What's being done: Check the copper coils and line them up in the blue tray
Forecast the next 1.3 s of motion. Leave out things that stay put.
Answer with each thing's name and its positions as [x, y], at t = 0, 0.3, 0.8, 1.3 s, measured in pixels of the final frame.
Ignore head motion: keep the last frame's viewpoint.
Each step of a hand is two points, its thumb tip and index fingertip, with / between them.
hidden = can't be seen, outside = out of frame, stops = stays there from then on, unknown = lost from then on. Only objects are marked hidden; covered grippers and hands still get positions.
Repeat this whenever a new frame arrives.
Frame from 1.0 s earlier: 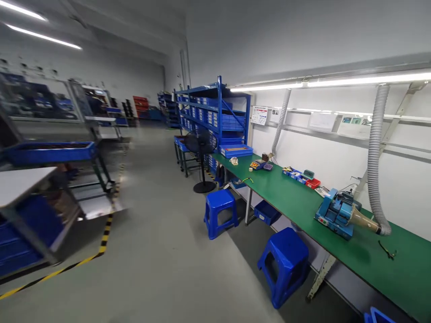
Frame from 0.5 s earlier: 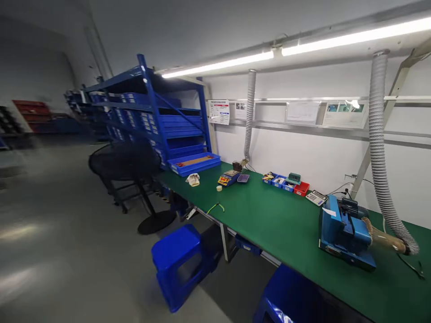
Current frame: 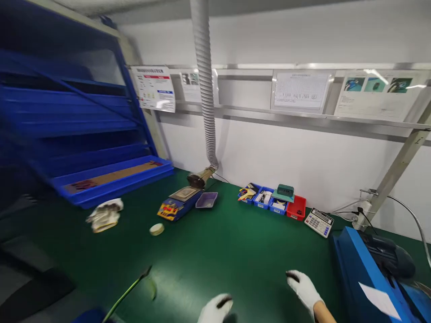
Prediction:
right hand: [290, 279]/[288, 273] [288, 202]/[289, 202] [284, 200]/[288, 199] [284, 199]/[287, 198]

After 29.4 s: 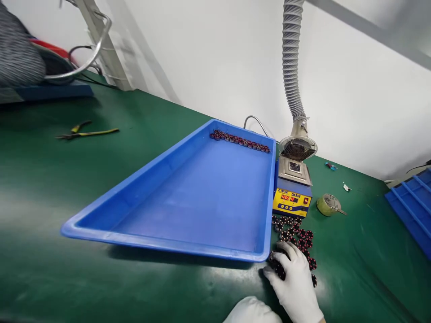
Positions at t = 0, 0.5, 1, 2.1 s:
copper-wound ring coil: [276, 264] [286, 253] [282, 266] [282, 253]
right hand: [268, 268]/[268, 257] [297, 256]/[288, 238] [283, 276]/[280, 268] [290, 261]/[281, 241]

